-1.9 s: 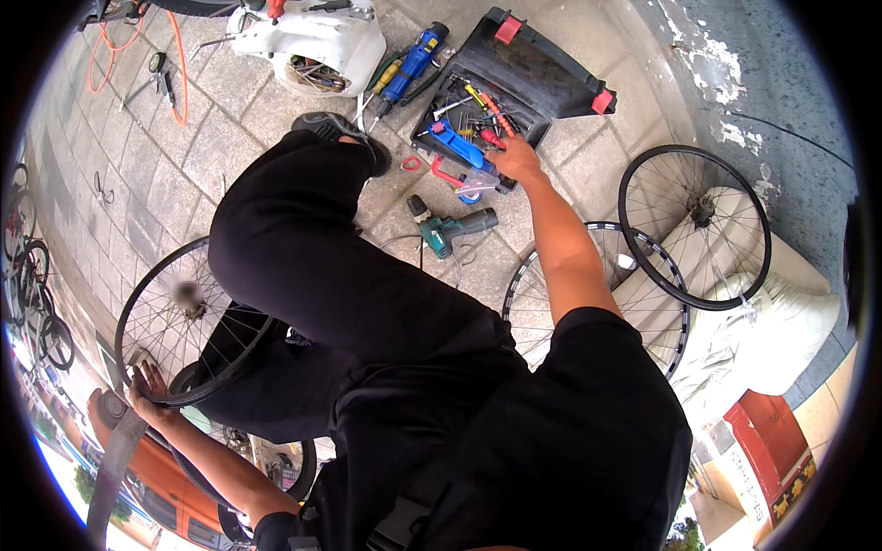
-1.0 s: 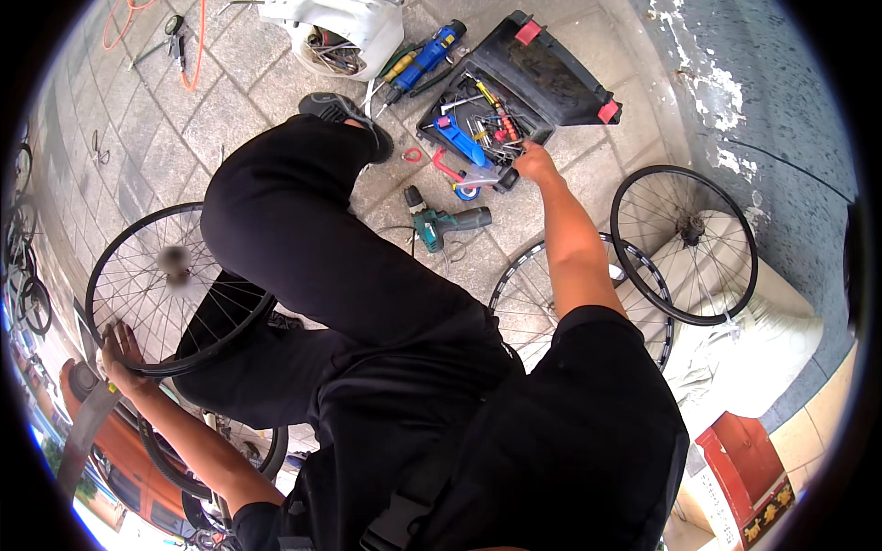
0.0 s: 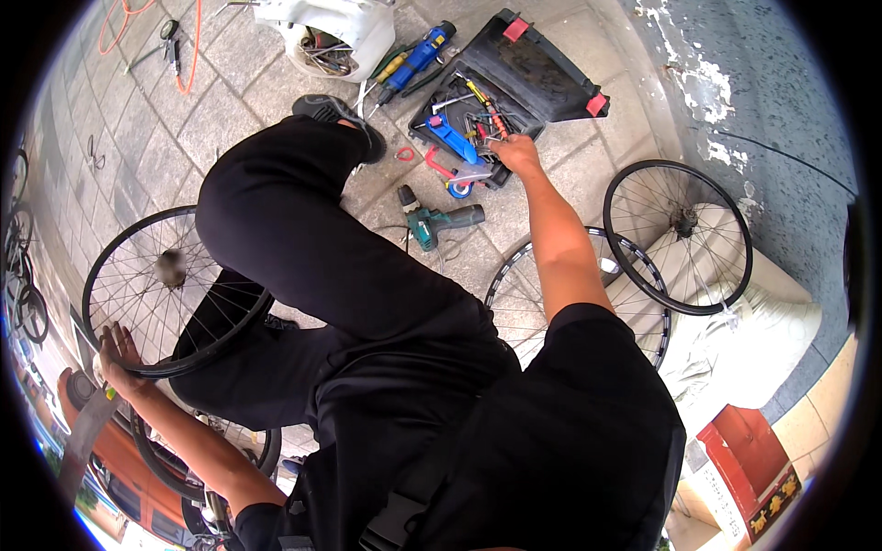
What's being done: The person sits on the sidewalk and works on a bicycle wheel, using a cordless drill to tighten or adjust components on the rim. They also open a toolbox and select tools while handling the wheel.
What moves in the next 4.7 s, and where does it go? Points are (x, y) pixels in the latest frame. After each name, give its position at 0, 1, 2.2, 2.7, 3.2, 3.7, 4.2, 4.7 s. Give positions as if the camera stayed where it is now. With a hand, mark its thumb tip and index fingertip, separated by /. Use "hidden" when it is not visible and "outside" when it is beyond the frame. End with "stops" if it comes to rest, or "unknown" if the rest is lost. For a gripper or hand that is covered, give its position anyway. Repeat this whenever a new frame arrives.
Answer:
black bicycle wheel without tire: (176, 287) (176, 291) (130, 348) stops
teal cordless drill: (431, 220) (431, 220) (431, 220) (431, 220) (413, 214) (364, 198) (190, 424) (191, 425)
small metal screwdriver bit: hidden hidden (247, 208) (142, 312) (145, 388) (136, 404) (157, 463) (163, 456)
left hand: (101, 344)/(106, 330) (106, 351)/(109, 336) (230, 232)/(232, 206) (127, 328)/(135, 308) (137, 392)/(126, 371) (136, 416)/(127, 405) (159, 466)/(146, 461) (166, 459)/(153, 451)
right hand: (491, 144)/(504, 148) (486, 119)/(493, 119) (267, 212)/(255, 209) (401, 189)/(396, 176) (445, 200)/(443, 179) (379, 233)/(357, 208) (241, 423)/(217, 394) (235, 417)/(220, 398)

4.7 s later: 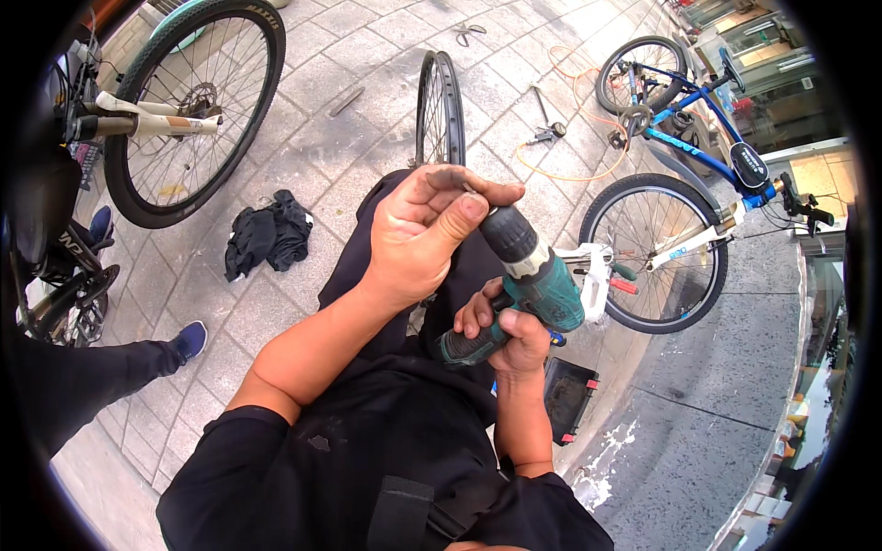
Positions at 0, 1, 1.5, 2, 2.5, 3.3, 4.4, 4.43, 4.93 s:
black bicycle wheel without tire: (440, 116) (440, 116) (440, 116) (440, 116) (440, 116) (440, 116) (462, 170) (464, 170) (464, 183)
teal cordless drill: (532, 285) (541, 314) (537, 309) (525, 314) (495, 330) (495, 319) (588, 335) (590, 337) (566, 317)
small metal screwdriver bit: (475, 194) hidden hidden (462, 225) (460, 217) (435, 209) (584, 240) (588, 241) (529, 229)
left hand: (469, 195)/(480, 178) (491, 228)/(509, 210) (498, 227)/(513, 209) (532, 240)/(528, 205) (511, 233)/(523, 212) (486, 215)/(499, 199) (494, 176)/(478, 150) (501, 184)/(482, 155) (500, 241)/(482, 209)
right hand: (510, 320)/(488, 288) (499, 334)/(478, 316) (503, 335)/(480, 310) (479, 337)/(463, 307) (451, 325)/(459, 310) (447, 331)/(443, 312) (549, 338)/(555, 317) (551, 338)/(557, 318) (532, 330)/(537, 306)

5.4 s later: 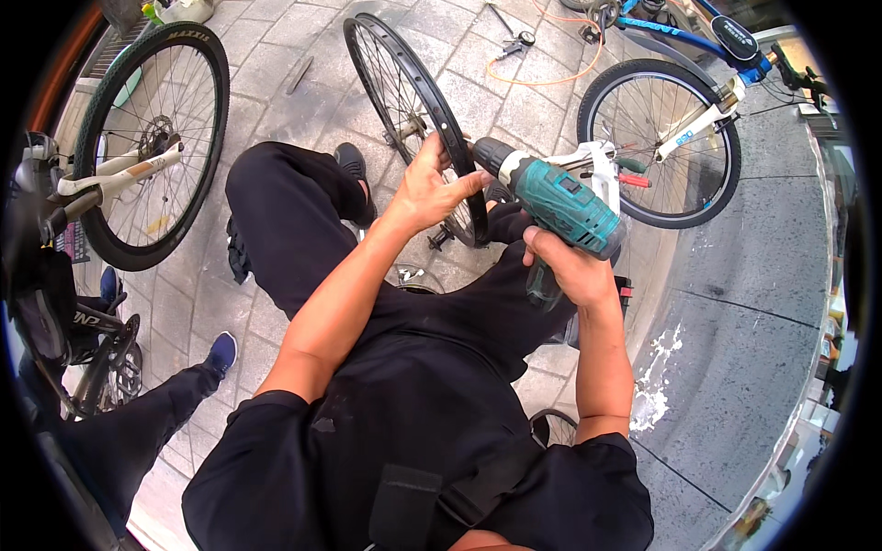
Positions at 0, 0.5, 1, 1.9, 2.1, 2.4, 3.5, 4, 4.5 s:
black bicycle wheel without tire: (415, 128) (413, 146) (414, 146) (427, 158) (430, 162) (433, 166) (427, 166) stops
teal cordless drill: (557, 207) (571, 213) (552, 212) (547, 237) (553, 240) (568, 240) (575, 230) stops
small metal screwdriver bit: (469, 143) (478, 156) (461, 158) (470, 174) (477, 176) (487, 182) hidden hidden hidden
left hand: (487, 180)/(470, 141) (500, 177)/(477, 150) (502, 186)/(478, 152) (505, 184)/(488, 165) (486, 171)/(497, 169) (532, 208)/(505, 176) (530, 202)/(517, 176) (534, 210)/(520, 180) (535, 211)/(517, 181)
right hand: (531, 234)/(528, 210) (558, 251)/(554, 220) (549, 247)/(537, 225) (541, 277)/(541, 246) (537, 281)/(537, 260) (548, 272)/(547, 259) (547, 251)/(556, 252) (557, 266)/(557, 255) (556, 273)/(557, 261)

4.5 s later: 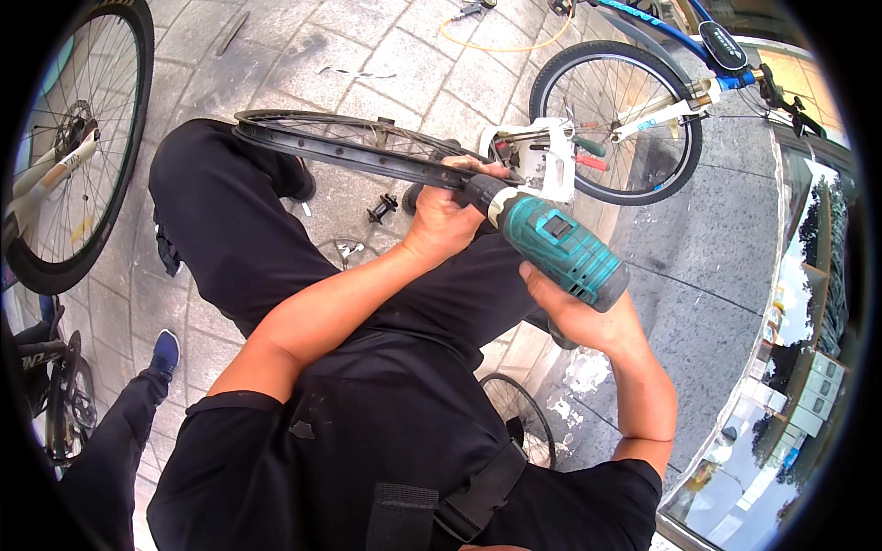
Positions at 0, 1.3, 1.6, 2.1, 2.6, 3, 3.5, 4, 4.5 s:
black bicycle wheel without tire: (379, 149) (377, 145) (378, 143) (380, 143) (380, 146) (381, 144) (364, 127) (375, 94) (370, 77)
teal cordless drill: (551, 242) (553, 236) (555, 235) (555, 236) (554, 237) (549, 232) (537, 186) (513, 77) (504, 41)
left hand: (500, 202)/(483, 169) (496, 193)/(482, 166) (498, 191)/(485, 164) (497, 192)/(482, 163) (496, 192)/(482, 163) (491, 191)/(476, 161) (481, 163)/(477, 141) (460, 108)/(455, 85) (418, 54)/(409, 54)
right hand: (530, 281)/(529, 266) (536, 274)/(534, 261) (538, 274)/(535, 259) (539, 274)/(535, 257) (538, 272)/(536, 255) (535, 267)/(534, 254) (529, 230)/(525, 209) (491, 90)/(512, 85) (480, 51)/(502, 54)

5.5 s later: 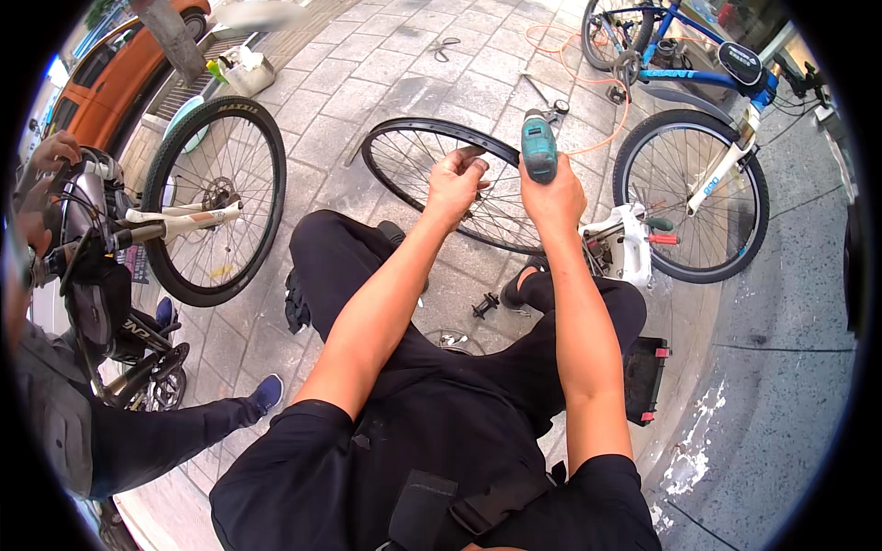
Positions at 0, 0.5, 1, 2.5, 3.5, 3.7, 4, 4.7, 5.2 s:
black bicycle wheel without tire: (458, 185) (468, 200) (457, 198) (453, 198) (458, 209) (462, 211) (474, 215) (480, 198) (481, 196)
teal cordless drill: (539, 147) (538, 166) (533, 166) (543, 150) (560, 211) (562, 216) (576, 224) (608, 227) (597, 230)
small metal screwdriver bit: hidden hidden hidden hidden hidden hidden hidden (544, 160) (519, 191)
left hand: (484, 161)/(482, 152) (483, 170)/(485, 167) (473, 173)/(472, 178) (432, 126)/(431, 138) (460, 159)/(454, 163) (477, 167)/(467, 169) (509, 185)/(496, 187) (497, 182)/(503, 204) (510, 208)/(509, 203)
right hand: (528, 165)/(551, 166) (530, 179)/(550, 175) (518, 181)/(539, 181) (517, 146)/(519, 146) (541, 212)/(538, 210) (544, 220)/(540, 218) (557, 228)/(549, 232) (586, 232)/(583, 228) (576, 249)/(576, 243)

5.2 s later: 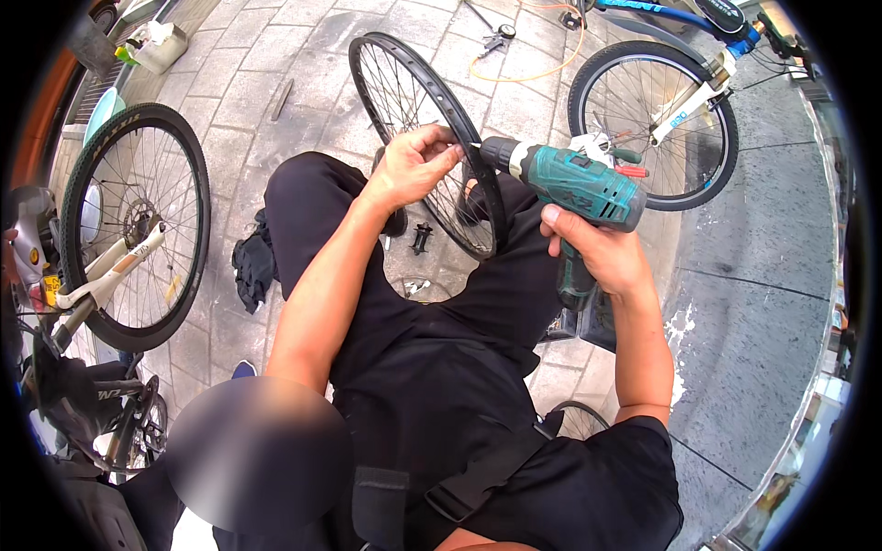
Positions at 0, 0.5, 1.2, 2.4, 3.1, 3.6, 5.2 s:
teal cordless drill: (573, 187) (561, 191) (554, 128) (553, 130) (552, 132) (542, 133) (549, 118)
small metal screwdriver bit: (475, 145) (471, 148) hidden hidden hidden hidden (442, 136)
left hand: (462, 156)/(460, 149) (467, 154)/(463, 146) (470, 155)/(474, 148) (469, 152)/(473, 148) (470, 156)/(471, 148) (463, 155)/(464, 149) (446, 165)/(451, 155)
right hand: (550, 211)/(549, 201) (560, 225)/(560, 196) (576, 167)/(553, 146) (575, 165)/(554, 148) (574, 169)/(550, 146) (567, 172)/(546, 147) (556, 162)/(548, 146)

